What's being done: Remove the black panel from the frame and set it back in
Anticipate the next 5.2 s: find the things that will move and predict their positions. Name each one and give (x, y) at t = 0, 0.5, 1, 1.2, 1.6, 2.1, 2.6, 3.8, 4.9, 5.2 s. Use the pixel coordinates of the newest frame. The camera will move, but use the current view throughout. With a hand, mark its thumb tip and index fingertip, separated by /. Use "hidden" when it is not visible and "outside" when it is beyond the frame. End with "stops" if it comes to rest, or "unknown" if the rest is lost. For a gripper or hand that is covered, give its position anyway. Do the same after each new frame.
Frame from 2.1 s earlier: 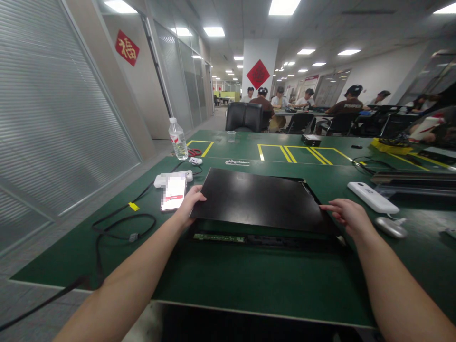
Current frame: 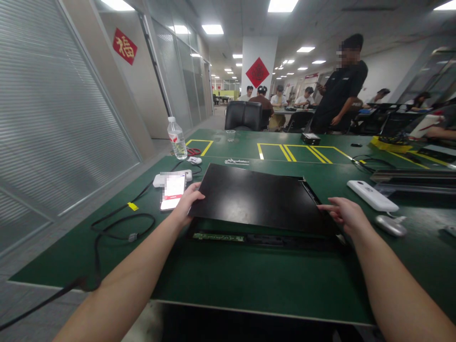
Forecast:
left hand: (205, 197)/(205, 185) (209, 198)/(212, 185) (210, 199)/(213, 187) (209, 200)/(213, 188) (209, 201)/(214, 189) (210, 201)/(215, 187) (210, 198)/(211, 184) (212, 203)/(211, 194) stops

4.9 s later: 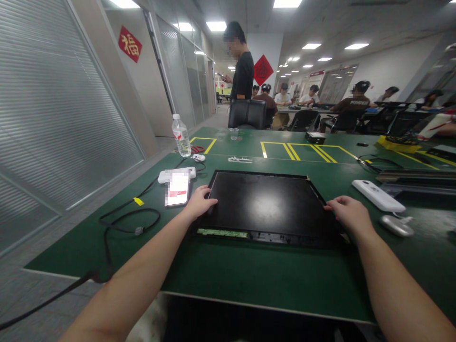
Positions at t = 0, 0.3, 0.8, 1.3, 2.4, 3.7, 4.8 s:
left hand: (216, 200)/(215, 192) (215, 200)/(215, 193) (216, 200)/(215, 190) (214, 199)/(214, 191) (204, 200)/(203, 204) (210, 189)/(203, 190) (214, 188)/(209, 188)

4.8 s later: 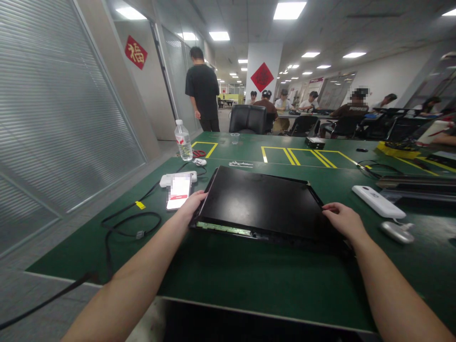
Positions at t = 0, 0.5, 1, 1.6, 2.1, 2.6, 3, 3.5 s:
black flat panel: (263, 201) (263, 201) (263, 200) (263, 199) (263, 197) (263, 196) (262, 194) (263, 191)
left hand: (215, 193)/(210, 192) (217, 193)/(207, 187) (216, 191)/(211, 188) (217, 189)/(217, 188) (217, 189)/(217, 185) (214, 191)/(218, 182) (213, 192)/(217, 179) (211, 189)/(213, 174)

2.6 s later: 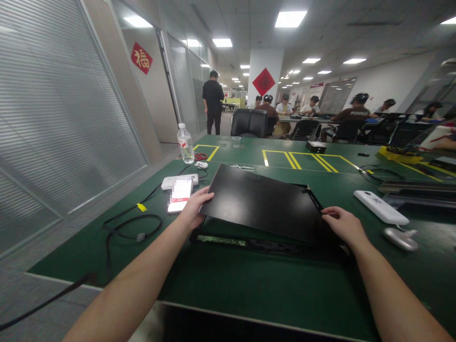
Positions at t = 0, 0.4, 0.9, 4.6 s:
black flat panel: (264, 200) (263, 198) (264, 195) (371, 201)
left hand: (216, 194)/(219, 186) (215, 196)/(218, 182) (213, 192)/(215, 178) (242, 223)/(250, 204)
right hand: (324, 216)/(322, 214) (323, 213)/(323, 209) (326, 209)/(324, 209) (363, 212)/(390, 216)

